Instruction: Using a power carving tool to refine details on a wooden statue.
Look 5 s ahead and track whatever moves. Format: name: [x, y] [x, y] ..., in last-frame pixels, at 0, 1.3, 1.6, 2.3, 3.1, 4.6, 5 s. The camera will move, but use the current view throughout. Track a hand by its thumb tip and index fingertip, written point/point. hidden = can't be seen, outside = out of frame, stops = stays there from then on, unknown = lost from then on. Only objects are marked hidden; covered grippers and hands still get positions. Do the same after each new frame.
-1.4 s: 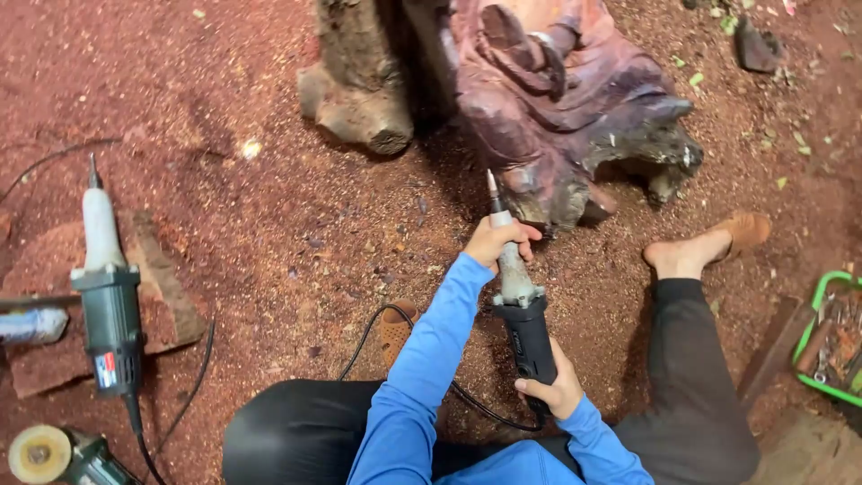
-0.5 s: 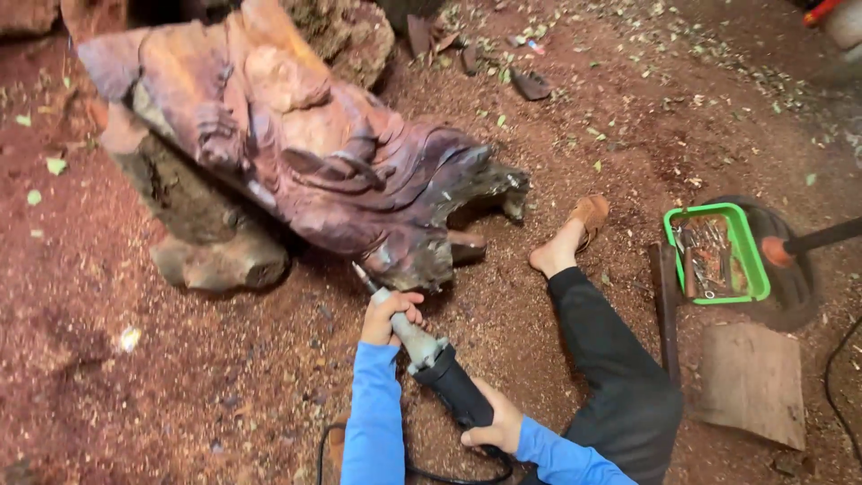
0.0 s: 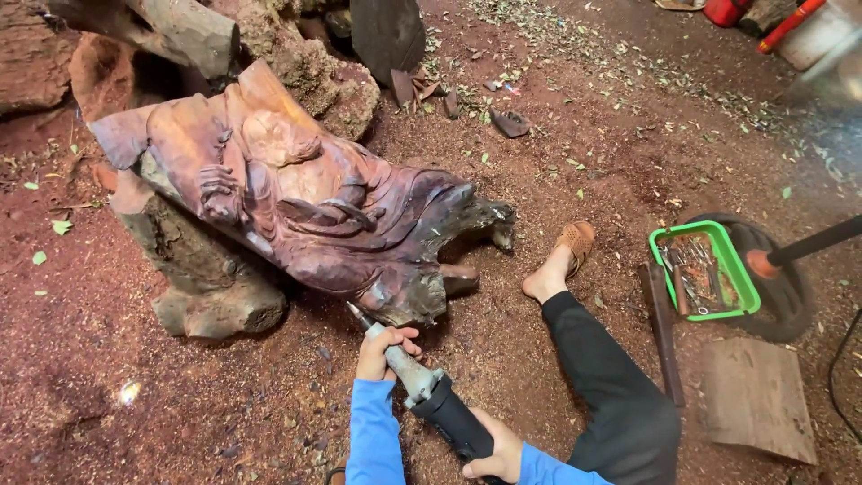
black and silver die grinder: [427, 388] [422, 390] [421, 407] [426, 386] [424, 385] [426, 384] [431, 390]
left hand: [400, 337]/[410, 339] [393, 336]/[402, 331] [388, 351]/[384, 338] [404, 330]/[398, 336] [399, 331]/[404, 333] [405, 329]/[411, 329] [407, 333]/[412, 326]
right hand: [463, 467]/[454, 417] [473, 455]/[451, 419] outside/[456, 442] [466, 462]/[457, 421] [462, 458]/[451, 407] [462, 463]/[450, 411] [462, 473]/[452, 431]

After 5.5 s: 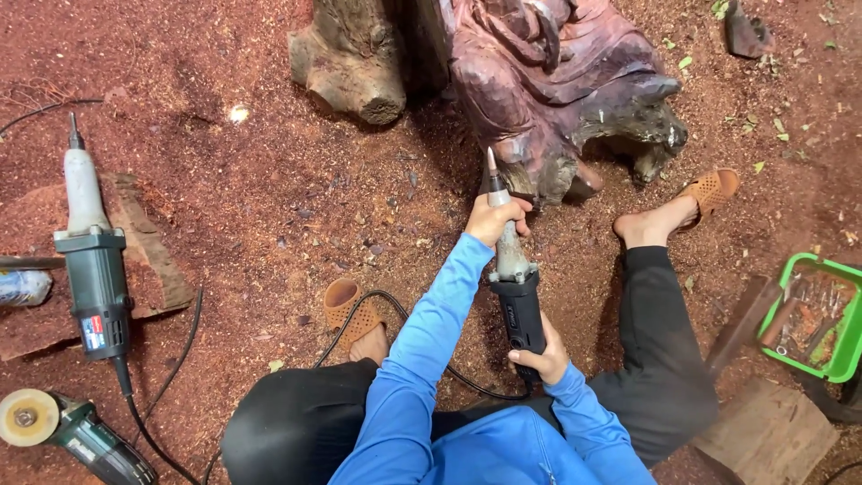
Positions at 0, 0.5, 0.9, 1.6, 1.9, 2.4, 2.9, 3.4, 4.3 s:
left hand: [522, 213]/[530, 205] [517, 208]/[525, 204] [521, 207]/[528, 207] [524, 209]/[531, 207] [547, 214]/[552, 207] [536, 219]/[551, 207] [534, 219]/[543, 214] [537, 214]/[538, 215] [546, 205]/[555, 200]
right hand: [504, 354]/[511, 323] [507, 348]/[514, 311] [507, 347]/[514, 311] [507, 351]/[515, 312] [510, 356]/[523, 309] [513, 357]/[521, 315] [509, 362]/[520, 322] [515, 362]/[523, 327] [527, 387]/[524, 346]

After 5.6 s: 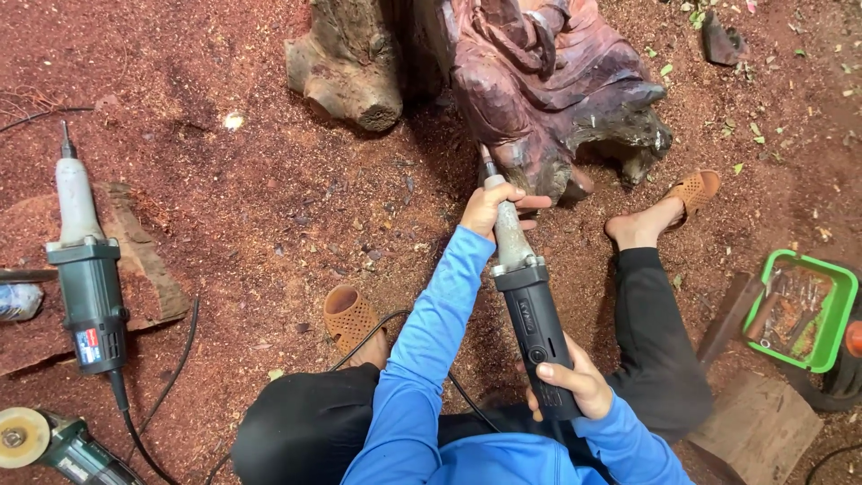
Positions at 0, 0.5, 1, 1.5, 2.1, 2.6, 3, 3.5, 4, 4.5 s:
black and silver die grinder: [519, 269] [528, 273] [531, 278] [541, 291] [525, 270] [526, 278] [524, 280] [525, 274] [517, 271] [514, 272]
left hand: [521, 194]/[516, 197] [529, 197]/[524, 198] [534, 202]/[530, 202] [556, 208]/[564, 195] [527, 192]/[515, 195] [529, 200]/[545, 199] [530, 204]/[521, 205] [529, 194]/[519, 200] [528, 202]/[535, 207] [526, 207]/[533, 205]
right hand: [537, 369]/[527, 337] [547, 375]/[537, 342] [549, 381]/[538, 348] [551, 398]/[545, 370] [546, 365]/[536, 331] [540, 375]/[532, 345] [533, 373]/[532, 343] [537, 364]/[532, 330] [526, 354]/[526, 312] [521, 348]/[520, 309]

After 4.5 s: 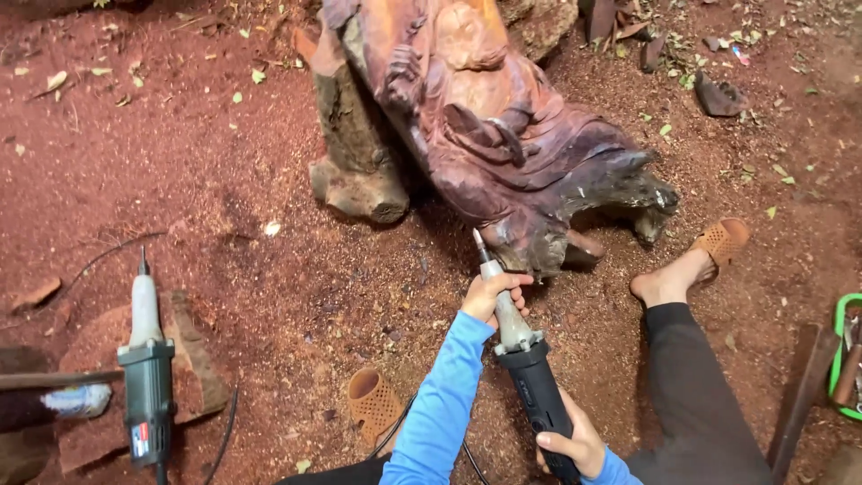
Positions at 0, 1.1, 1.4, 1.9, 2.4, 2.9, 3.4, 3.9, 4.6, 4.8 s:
black and silver die grinder: [521, 348] [548, 371] [517, 353] [469, 298] [440, 324] [437, 311] [429, 313] [426, 313] [414, 310] [414, 310]
left hand: [520, 282]/[530, 279] [564, 303]/[565, 303] [521, 286]/[526, 280] [472, 229]/[473, 229] [469, 244]/[484, 226] [456, 236]/[478, 220] [447, 239]/[454, 245] [443, 240]/[441, 244] stops
right hand: [537, 431]/[537, 386] [549, 459]/[547, 413] [527, 426]/[522, 389] [478, 361]/[475, 333] [435, 398]/[414, 385] [433, 376]/[420, 365] [421, 376]/[407, 377] [416, 376]/[408, 368] [397, 370]/[388, 376] [394, 370]/[380, 377]

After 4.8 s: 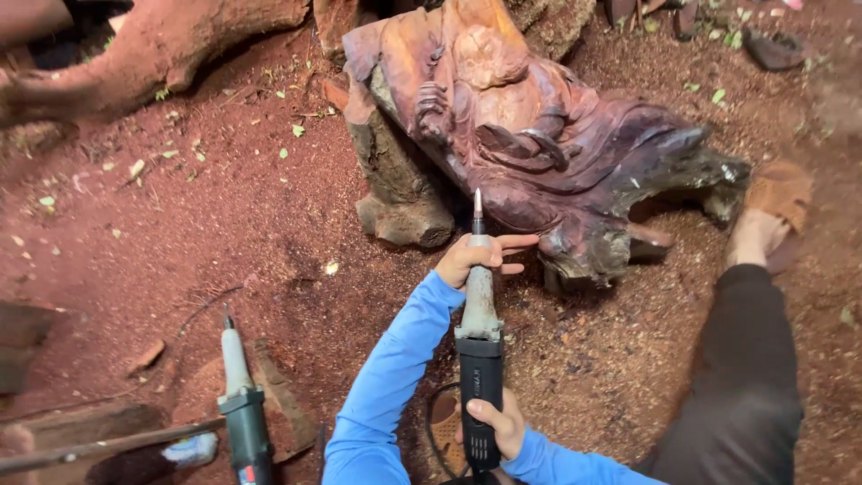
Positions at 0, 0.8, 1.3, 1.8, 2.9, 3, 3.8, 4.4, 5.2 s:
black and silver die grinder: [480, 337] [495, 308] [496, 303] [513, 352] [631, 286] [628, 266] [638, 263] [640, 347] [602, 397]
left hand: [499, 261]/[499, 264] [497, 229]/[512, 230] [493, 226]/[508, 227] [516, 280]/[508, 286] [602, 199]/[598, 206] [585, 193]/[581, 204] [598, 193]/[584, 202] [641, 267]/[641, 264] [616, 329]/[588, 328]
right hand: [469, 400]/[456, 408] [500, 374]/[493, 365] [504, 366]/[497, 361] [519, 411]/[519, 398] [717, 403]/[705, 318] [722, 377]/[706, 293] [734, 375]/[717, 291] [665, 463]/[682, 381] [609, 484]/[610, 414]

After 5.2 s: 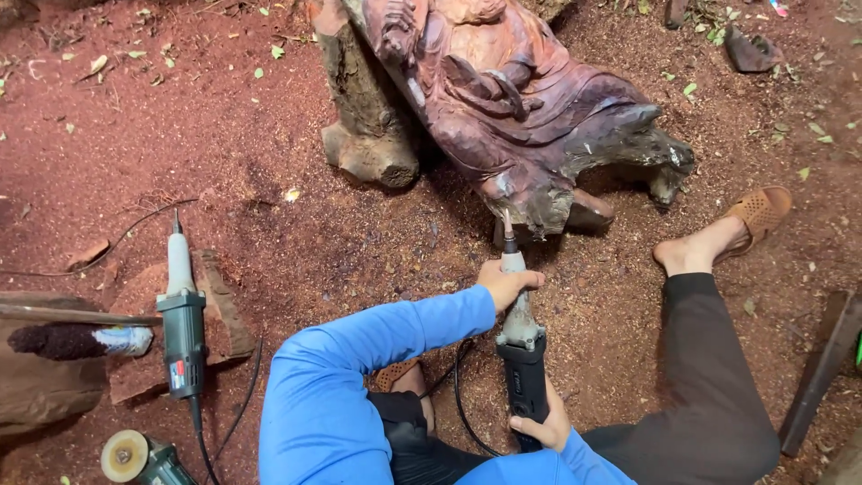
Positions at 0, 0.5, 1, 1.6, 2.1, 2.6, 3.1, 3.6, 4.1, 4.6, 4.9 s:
black and silver die grinder: [521, 341] [491, 262] [497, 271] [488, 271] [506, 310] [546, 330] [566, 273] [583, 246] [587, 251] [599, 252] [594, 244]
left hand: [542, 279]/[520, 277] [497, 205]/[495, 202] [504, 212]/[498, 213] [495, 216]/[496, 212] [538, 249]/[524, 249] [564, 255]/[569, 248] [529, 200]/[531, 174] [518, 173]/[516, 158] [521, 177]/[518, 159] [531, 181]/[539, 187] [524, 173]/[523, 164]
right hand: [512, 416]/[528, 361] [489, 329]/[505, 287] [489, 334]/[503, 295] [482, 324]/[501, 286] [494, 383]/[494, 355] [541, 410]/[554, 357] [630, 373]/[642, 316] [674, 356]/[673, 285] [682, 361]/[680, 289] [702, 361]/[697, 287] [690, 349]/[688, 278]

